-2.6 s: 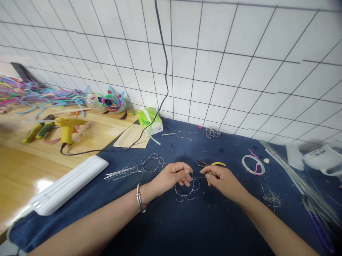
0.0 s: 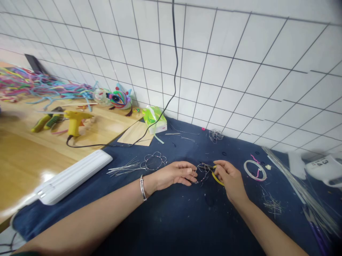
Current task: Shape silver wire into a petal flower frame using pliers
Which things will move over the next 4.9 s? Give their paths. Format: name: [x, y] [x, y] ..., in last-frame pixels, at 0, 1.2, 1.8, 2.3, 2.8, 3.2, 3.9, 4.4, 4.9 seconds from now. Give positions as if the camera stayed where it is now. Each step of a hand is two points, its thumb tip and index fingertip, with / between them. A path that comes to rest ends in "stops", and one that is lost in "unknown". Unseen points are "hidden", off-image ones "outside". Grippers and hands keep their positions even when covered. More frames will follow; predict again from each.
silver wire flower frame: [203, 174] [198, 181] [199, 180] [199, 182] [197, 185] [192, 182] stops
left hand: [192, 170]/[197, 169] [192, 173]/[195, 169] [192, 175]/[193, 169] [194, 176]/[197, 170] [194, 175]/[195, 176] [193, 170]/[193, 172] [193, 173]/[193, 175] [191, 168]/[191, 169] [191, 169]/[194, 169]
right hand: [219, 166]/[215, 163] [215, 171]/[209, 168] [215, 171]/[209, 168] [213, 171]/[208, 169] [212, 171]/[207, 169] [211, 172]/[206, 169] [209, 174]/[204, 176] stops

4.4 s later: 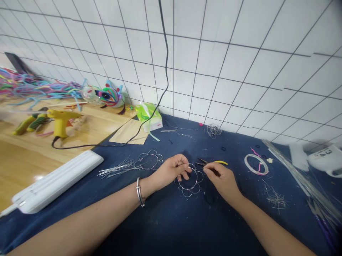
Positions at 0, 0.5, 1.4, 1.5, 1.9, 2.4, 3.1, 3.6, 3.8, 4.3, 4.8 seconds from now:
silver wire flower frame: [189, 181] [190, 182] [189, 181] [188, 181] [189, 180] [190, 179] [189, 178] [190, 177] [190, 177] [193, 172] [193, 172]
left hand: [189, 165]/[189, 166] [189, 165]/[192, 165] [186, 160]/[192, 162] [186, 160]/[192, 162] [185, 161]/[192, 162] [186, 161]/[191, 162] [186, 161]/[191, 162] [185, 159]/[191, 162] [184, 157]/[190, 162] [185, 160]/[189, 162] [184, 161]/[189, 161]

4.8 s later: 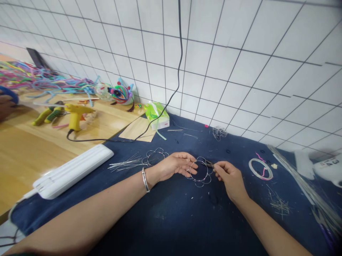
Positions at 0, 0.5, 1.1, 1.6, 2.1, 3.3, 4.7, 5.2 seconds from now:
silver wire flower frame: [200, 172] [200, 172] [198, 175] [194, 180] [193, 182] [195, 182] [199, 185] [198, 184]
left hand: [192, 161]/[196, 161] [192, 162]/[196, 161] [194, 166]/[198, 164] [199, 171]/[202, 169] [199, 169]/[198, 172] [201, 168]/[200, 170] [202, 170]/[199, 173] [198, 164]/[201, 172]
right hand: [217, 166]/[215, 168] [217, 166]/[215, 168] [215, 168]/[213, 169] [211, 170]/[208, 171] [213, 169]/[209, 168] [209, 169]/[206, 170] [207, 170]/[205, 171] [206, 170]/[205, 172]

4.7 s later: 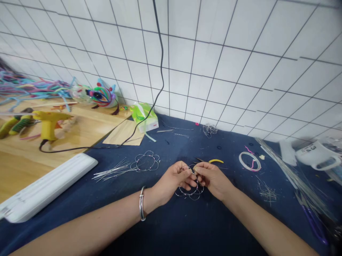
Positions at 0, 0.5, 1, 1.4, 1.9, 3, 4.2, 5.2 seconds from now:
silver wire flower frame: [190, 184] [189, 183] [188, 182] [189, 184] [189, 188] [179, 173] [177, 178] [175, 179]
yellow-handled pliers: [207, 161] [207, 161] [207, 161] [207, 161] [207, 161] [210, 160] [197, 169] [196, 170]
left hand: [192, 169]/[190, 173] [188, 164]/[191, 171] [180, 158]/[192, 170] [190, 170]/[193, 172] [195, 174]/[192, 174] [182, 160]/[182, 159] [182, 164]/[182, 164] [180, 167]/[182, 165]
right hand: [197, 169]/[196, 169] [197, 169]/[196, 171] [197, 169]/[197, 170] [196, 169]/[196, 171] [196, 171]/[195, 173] [209, 166]/[210, 160] [203, 177]/[197, 167] [202, 179]/[195, 168]

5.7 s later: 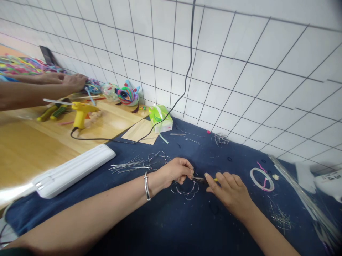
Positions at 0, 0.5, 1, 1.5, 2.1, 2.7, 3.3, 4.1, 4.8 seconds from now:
silver wire flower frame: [185, 186] [186, 184] [186, 184] [187, 183] [190, 177] [193, 174] [193, 173] [193, 174] [196, 167]
yellow-handled pliers: [207, 180] [208, 179] [208, 179] [208, 180] [209, 179] [210, 180] [211, 181] [218, 175] [216, 174]
left hand: [193, 174]/[194, 172] [194, 172]/[194, 170] [193, 172]/[193, 170] [195, 170]/[194, 168] [195, 166]/[194, 166] [197, 164]/[195, 165] [197, 164]/[195, 164] [197, 162]/[195, 161] [196, 154]/[198, 153]
right hand: [212, 188]/[207, 177] [211, 187]/[207, 176] [213, 187]/[207, 177] [211, 186]/[208, 176] [209, 185]/[210, 175] [209, 186]/[210, 178] [208, 186]/[207, 183] [215, 178]/[214, 172] [214, 179]/[213, 172]

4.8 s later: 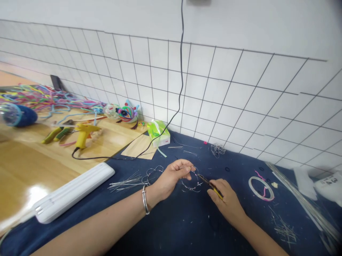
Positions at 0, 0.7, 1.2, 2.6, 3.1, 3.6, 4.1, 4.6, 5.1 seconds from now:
silver wire flower frame: [191, 180] [189, 173] [188, 177] [189, 176] [189, 176] [189, 176] [193, 180] [195, 182] [196, 185]
yellow-handled pliers: [211, 186] [204, 175] [204, 178] [203, 176] [203, 177] [204, 176] [204, 178] [207, 177] [207, 177]
left hand: [191, 167]/[193, 166] [189, 162]/[191, 158] [190, 165]/[193, 162] [190, 165]/[193, 162] [191, 165]/[193, 162] [190, 164]/[192, 161] [192, 167]/[194, 162] [192, 168]/[195, 169] [193, 170]/[195, 171]
right hand: [210, 190]/[209, 183] [205, 181]/[203, 177] [205, 183]/[202, 180] [204, 182]/[202, 181] [205, 182]/[203, 180] [205, 182]/[205, 176] [203, 185]/[200, 181] [205, 182]/[203, 191] [208, 179]/[202, 184]

